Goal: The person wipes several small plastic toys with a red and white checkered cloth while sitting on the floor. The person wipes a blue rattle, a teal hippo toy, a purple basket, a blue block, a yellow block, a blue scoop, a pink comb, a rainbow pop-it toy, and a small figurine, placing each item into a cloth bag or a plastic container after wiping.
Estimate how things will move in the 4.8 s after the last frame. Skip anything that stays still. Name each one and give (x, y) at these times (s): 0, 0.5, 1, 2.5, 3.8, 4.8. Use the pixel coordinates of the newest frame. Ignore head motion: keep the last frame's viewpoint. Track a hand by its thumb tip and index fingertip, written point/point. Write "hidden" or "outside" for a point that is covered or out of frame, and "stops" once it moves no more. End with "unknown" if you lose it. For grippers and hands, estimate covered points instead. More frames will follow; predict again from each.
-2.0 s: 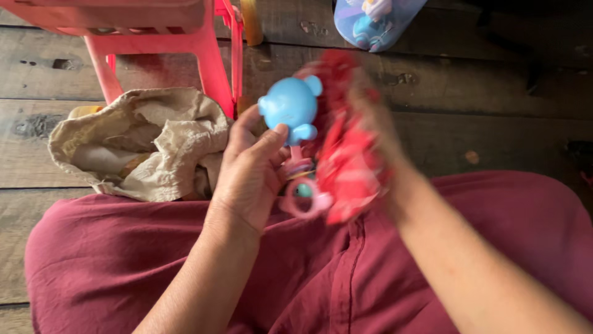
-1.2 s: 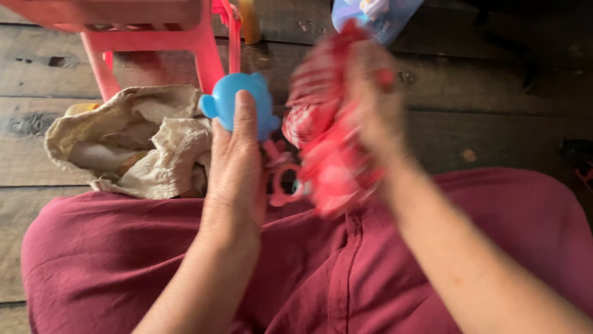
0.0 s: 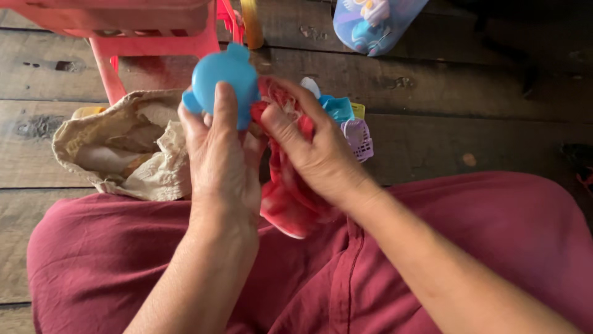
red and white checkered cloth: (292, 176) (343, 103) (328, 140) (242, 163) (208, 182) (269, 189)
blue rattle with pink handle: (225, 88) (214, 65) (261, 123) (151, 127) hidden (134, 169)
beige cloth bag: (128, 146) (128, 146) (128, 146) (126, 134) (79, 130) (131, 151)
left hand: (218, 89)/(206, 82) (207, 55)/(188, 48) (250, 117)/(232, 96) (95, 154)/(77, 109) (133, 153)/(82, 112) (83, 163)/(45, 122)
right hand: (287, 100)/(282, 79) (376, 44)/(346, 56) (337, 74)/(313, 87) (212, 99)/(211, 107) (157, 124)/(154, 111) (238, 146)/(226, 141)

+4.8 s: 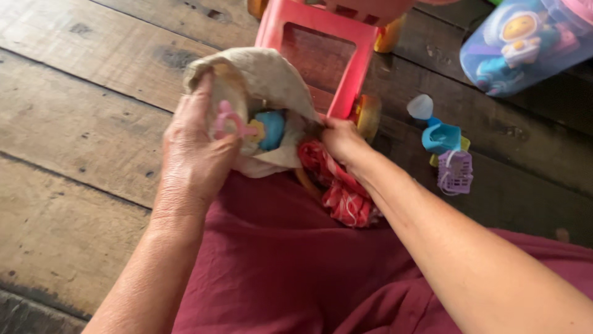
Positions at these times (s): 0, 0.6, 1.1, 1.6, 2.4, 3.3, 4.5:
red and white checkered cloth: (338, 186) (429, 147) (401, 163) (438, 235) (496, 213) (499, 124) (476, 143)
teal and navy hippo toy: (418, 201) (418, 201) (418, 201) (401, 200) (517, 166) (504, 154) (573, 150)
beige cloth bag: (252, 111) (279, 83) (288, 94) (327, 128) (333, 155) stops
left hand: (224, 111)/(207, 65) (171, 60)/outside (246, 128)/(227, 35) (281, 135)/(279, 102) (427, 107)/(415, 95) (399, 88)/(397, 100) (418, 80)/(439, 105)
right hand: (324, 135)/(313, 127) (395, 70)/(398, 82) (379, 106)/(379, 101) (398, 214)/(399, 186) (475, 127)/(437, 100) (554, 97)/(494, 74) (519, 101)/(472, 95)

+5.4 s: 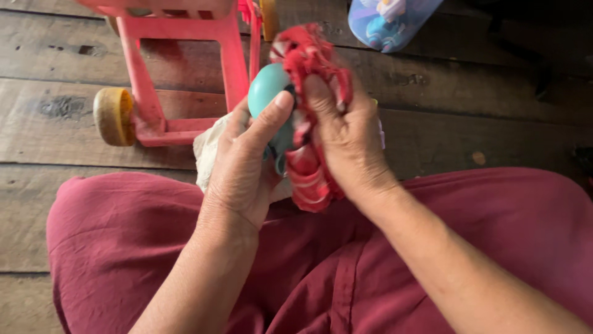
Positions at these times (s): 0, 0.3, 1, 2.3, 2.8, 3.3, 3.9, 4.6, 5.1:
red and white checkered cloth: (310, 116) (341, 111) (316, 107) (346, 106) (353, 206) (357, 159) (300, 195) (272, 159) (297, 178)
teal and navy hippo toy: (273, 107) (271, 100) (283, 103) (320, 150) (280, 106) (360, 83) (257, 123) (189, 112) (195, 126)
beige cloth bag: (213, 153) (213, 153) (213, 153) (213, 153) (213, 153) (256, 147) (222, 132) (192, 127) (203, 135)
left hand: (278, 91)/(283, 84) (251, 85)/(257, 80) (304, 101)/(319, 123) (322, 115)/(327, 116) (282, 82)/(242, 77) (239, 145)/(219, 111) (208, 107)/(202, 85) (194, 112)/(169, 85) (175, 125)/(163, 102)
right hand: (314, 86)/(309, 66) (336, 67)/(312, 73) (328, 76)/(321, 61) (375, 63)/(344, 77) (319, 150)/(304, 103) (368, 88)/(340, 108) (265, 134)/(257, 106) (258, 107)/(250, 61) (260, 138)/(266, 128)

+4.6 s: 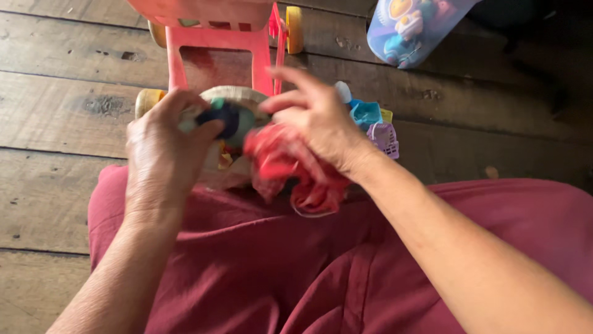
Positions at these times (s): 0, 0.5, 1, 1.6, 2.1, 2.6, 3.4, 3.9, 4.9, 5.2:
red and white checkered cloth: (295, 167) (315, 187) (342, 132) (333, 142) (315, 166) (315, 186) (395, 189) (380, 194) (331, 148) (360, 149)
teal and navy hippo toy: (224, 121) (228, 133) (234, 137) stops
small purple basket: (384, 140) (384, 140) (384, 140) (384, 140) (384, 140) (384, 140) (364, 128) (323, 131) (341, 131) (331, 129)
beige cloth bag: (232, 135) (236, 143) (227, 113) (223, 110) (220, 112) (233, 129) (214, 130) stops
left hand: (229, 121)/(209, 96) (211, 132)/(202, 111) (164, 105)/(155, 93) (140, 89)/(147, 55) (149, 135)/(148, 30) (217, 161)/(197, 93) (260, 109)/(261, 98) (296, 131)/(298, 125) (307, 126)/(319, 113) (280, 124)/(298, 114)
right hand: (285, 119)/(280, 75) (282, 147)/(287, 138) (321, 89)/(310, 97) (299, 37)/(287, 77) (280, 76)/(299, 109) (282, 130)/(288, 123) (370, 148)/(364, 152) (346, 137)/(332, 144) (334, 106)/(323, 104) (363, 97)/(338, 105)

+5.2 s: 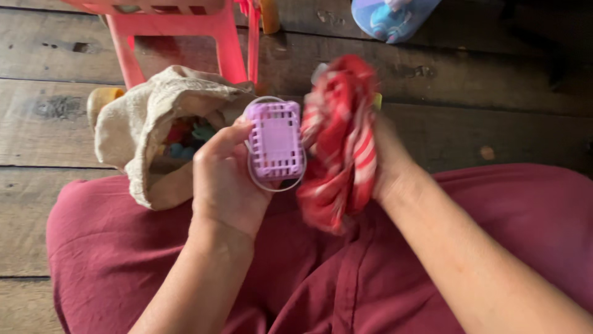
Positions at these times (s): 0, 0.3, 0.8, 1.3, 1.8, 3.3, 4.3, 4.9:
red and white checkered cloth: (338, 144) (335, 144) (331, 125) (313, 163) (321, 142) (257, 185) (248, 163) (346, 130)
small purple basket: (275, 140) (287, 139) (266, 131) (270, 139) (251, 129) (164, 164) (141, 142) (141, 142)
blue plastic block: (352, 104) (352, 104) (352, 104) (352, 104) (352, 104) (352, 104) (352, 104) (333, 120)
beige cloth bag: (169, 135) (169, 135) (169, 135) (169, 135) (169, 135) (155, 121) (130, 127) (163, 138)
left hand: (247, 122)/(268, 109) (254, 122)/(260, 122) (247, 108)/(259, 99) (244, 115)/(269, 104) (245, 112)/(256, 102) (142, 175)/(119, 96) (84, 140)/(62, 90) (191, 121)/(169, 117)
right hand: (338, 86)/(311, 96) (341, 91)/(309, 101) (335, 71)/(304, 89) (293, 114)/(283, 124) (326, 106)/(318, 110) (206, 151)/(208, 145) (213, 139)/(229, 94) (331, 98)/(332, 66)

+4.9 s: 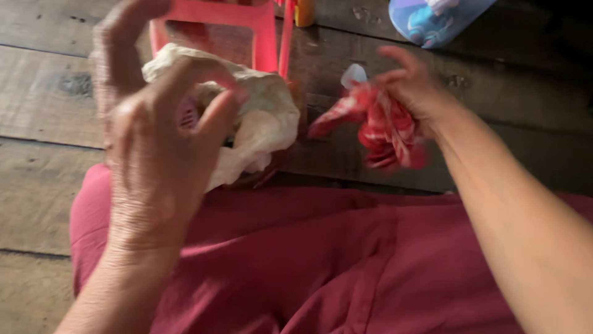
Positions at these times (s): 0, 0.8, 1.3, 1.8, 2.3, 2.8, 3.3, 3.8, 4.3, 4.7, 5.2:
red and white checkered cloth: (382, 125) (388, 199) (443, 120) (342, 80) (366, 85) (382, 88) (377, 96) (368, 94) (352, 89) (396, 86) (394, 155)
blue plastic block: (374, 115) (346, 139) (322, 116) (324, 126) (328, 117) (324, 102) (342, 115) (339, 126) (309, 117) (317, 118) (297, 130)
left hand: (243, 102)/(223, 95) (350, 135)/(344, 102) (313, 118)/(319, 119) (336, 112)/(346, 104) (337, 94)/(339, 75) (301, 89)/(317, 105) (324, 98)/(335, 111) (330, 128)/(335, 115) (329, 124)/(311, 103) (331, 128)/(303, 115) (301, 116)/(298, 107)
right hand: (372, 91)/(375, 57) (358, 170)/(334, 146) (408, 84)/(386, 48) (363, 96)/(355, 82) (366, 110)/(366, 80) (384, 100)/(359, 100) (371, 119)/(365, 109) (370, 117)/(364, 102) (369, 99)/(367, 80) (378, 86)/(372, 78) (395, 126)/(367, 112)

